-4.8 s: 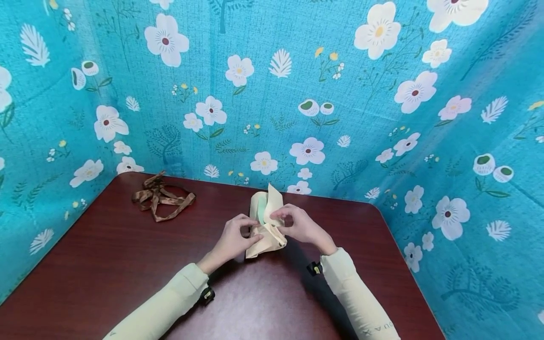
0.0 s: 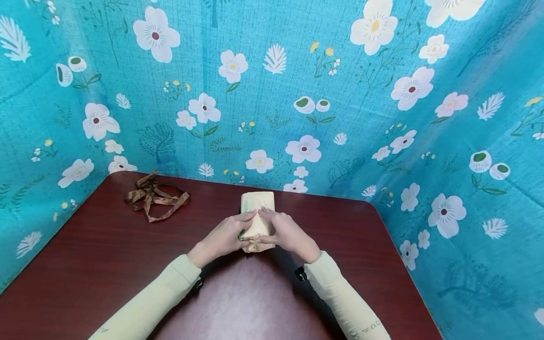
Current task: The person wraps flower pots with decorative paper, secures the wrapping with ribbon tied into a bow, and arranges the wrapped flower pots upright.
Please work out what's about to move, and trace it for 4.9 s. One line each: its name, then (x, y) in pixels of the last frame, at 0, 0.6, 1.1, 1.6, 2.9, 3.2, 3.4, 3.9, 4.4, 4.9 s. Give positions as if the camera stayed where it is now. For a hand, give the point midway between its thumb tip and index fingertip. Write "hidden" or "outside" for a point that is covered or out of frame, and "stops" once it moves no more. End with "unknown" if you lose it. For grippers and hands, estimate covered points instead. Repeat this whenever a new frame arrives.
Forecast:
brown satin ribbon: (156, 196) (156, 196) (156, 196) (156, 196) hidden (144, 200) (149, 197) (140, 202) (154, 203) (180, 198)
left hand: (259, 232) (250, 234) (249, 232) (246, 230) unknown

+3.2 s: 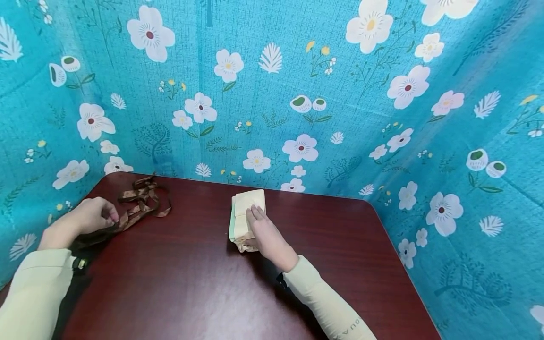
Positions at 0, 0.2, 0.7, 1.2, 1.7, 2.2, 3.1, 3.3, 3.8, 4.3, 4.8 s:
brown satin ribbon: (139, 201) (145, 197) (136, 203) (150, 204) (176, 198) (174, 200) (169, 202) (174, 198) (178, 197) (183, 197) (190, 200)
left hand: (117, 222) (139, 207) (176, 197) (200, 216) (179, 168) (169, 165) (245, 177) (236, 188) (224, 203) (242, 178) (242, 212)

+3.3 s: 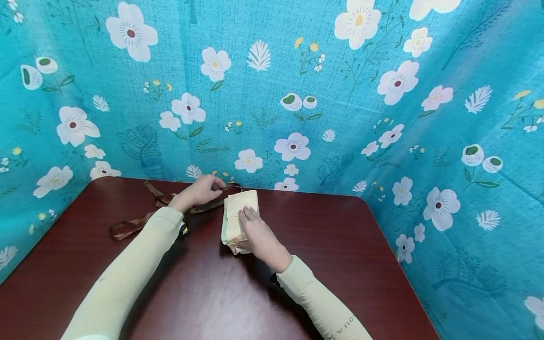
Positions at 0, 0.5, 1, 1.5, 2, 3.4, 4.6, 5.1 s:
brown satin ribbon: (162, 202) (166, 201) (171, 201) (177, 205) (177, 205) (194, 206) (221, 198) (221, 197)
left hand: (227, 190) (216, 205) (234, 179) (234, 214) (245, 230) (249, 233) stops
right hand: (243, 228) (243, 229) (243, 229) (242, 228) (242, 226) (256, 194) (327, 194) (287, 192)

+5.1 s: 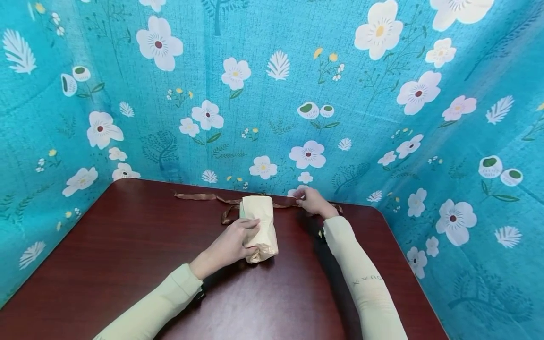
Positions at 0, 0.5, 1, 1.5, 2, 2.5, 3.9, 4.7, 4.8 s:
brown satin ribbon: (235, 202) (235, 203) (235, 203) (235, 203) (235, 203) (235, 203) hidden (212, 198) (212, 197)
left hand: (264, 239) (266, 238) (266, 237) (266, 237) (265, 236) (256, 228) unknown
right hand: (301, 198) (275, 213) (266, 237) stops

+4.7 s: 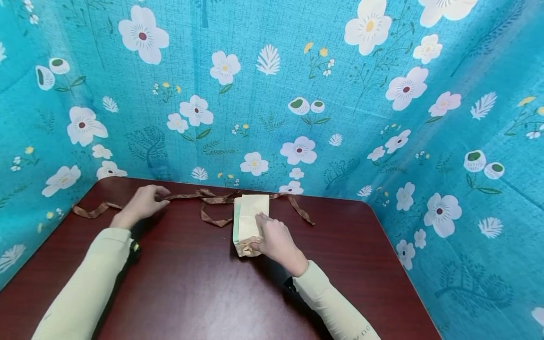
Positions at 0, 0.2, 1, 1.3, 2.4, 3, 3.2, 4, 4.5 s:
brown satin ribbon: (202, 195) (202, 195) (204, 195) (214, 177) (153, 219) (184, 189) (179, 178) (176, 199) (159, 169)
left hand: (171, 196) (188, 195) (199, 191) (193, 149) (140, 179) (182, 181) (179, 143) (188, 134) (173, 134)

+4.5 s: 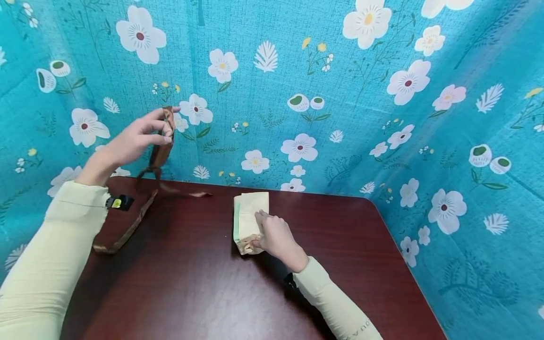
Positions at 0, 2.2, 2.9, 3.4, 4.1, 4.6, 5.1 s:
brown satin ribbon: (157, 168) (172, 143) (181, 153) (200, 191) (189, 185) (186, 195) (184, 202)
left hand: (170, 134) (132, 77) (186, 105) (207, 156) (174, 150) unknown

